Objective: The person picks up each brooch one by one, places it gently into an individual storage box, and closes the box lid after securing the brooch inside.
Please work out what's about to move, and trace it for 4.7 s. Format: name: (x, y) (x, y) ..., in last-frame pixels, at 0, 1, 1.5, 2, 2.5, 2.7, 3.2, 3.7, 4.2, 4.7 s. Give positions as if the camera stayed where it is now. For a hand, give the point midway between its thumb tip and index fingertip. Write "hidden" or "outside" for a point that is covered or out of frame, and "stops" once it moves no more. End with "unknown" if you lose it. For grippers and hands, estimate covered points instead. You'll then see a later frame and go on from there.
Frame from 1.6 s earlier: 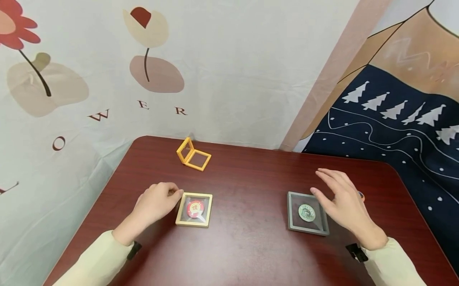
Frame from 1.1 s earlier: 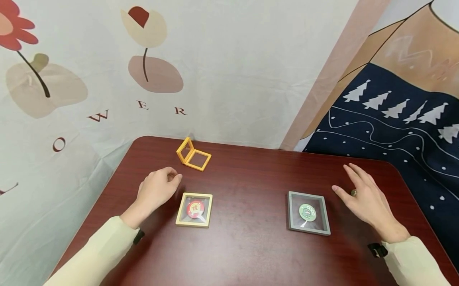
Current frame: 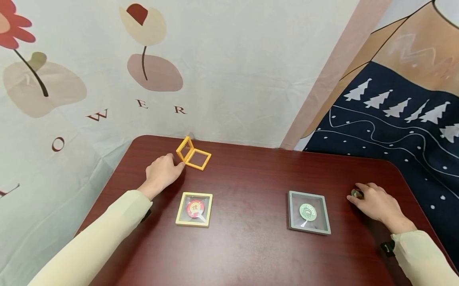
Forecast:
small orange storage box: (194, 155) (196, 156) (201, 157) (208, 159) (215, 163) (218, 165) (225, 170) (231, 173) (235, 180) (240, 185)
round portrait brooch: (358, 194) (358, 195) (359, 188) (358, 186) (351, 182) (347, 181) (333, 177) (319, 176) (305, 174) (289, 175)
left hand: (171, 165) (178, 164) (183, 164) (191, 165) (197, 167) (200, 168) (206, 172) (213, 174) (218, 181) (220, 185)
right hand: (349, 191) (350, 200) (353, 192) (352, 187) (345, 182) (341, 181) (326, 177) (313, 175) (298, 173) (283, 176)

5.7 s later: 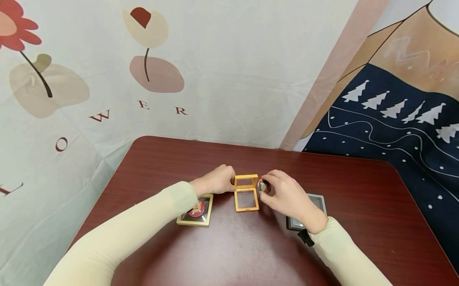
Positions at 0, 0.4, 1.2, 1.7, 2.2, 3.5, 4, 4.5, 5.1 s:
round portrait brooch: (263, 186) (254, 195) (247, 202) stops
left hand: (227, 191) (230, 192) (230, 192) (230, 192) (230, 192) (227, 198) (229, 206) (227, 212) (227, 216)
right hand: (255, 187) (247, 196) (239, 205) (253, 184) (251, 182) (251, 194) (249, 202) (249, 209) (249, 213)

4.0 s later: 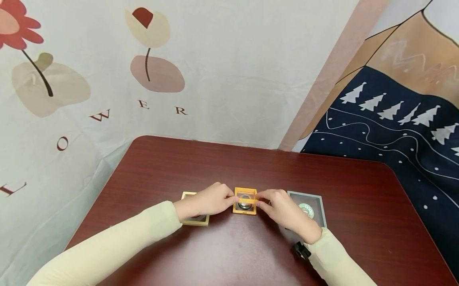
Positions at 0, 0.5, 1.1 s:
left hand: (228, 205) (226, 211) (226, 215)
right hand: (248, 202) (249, 208) (248, 212)

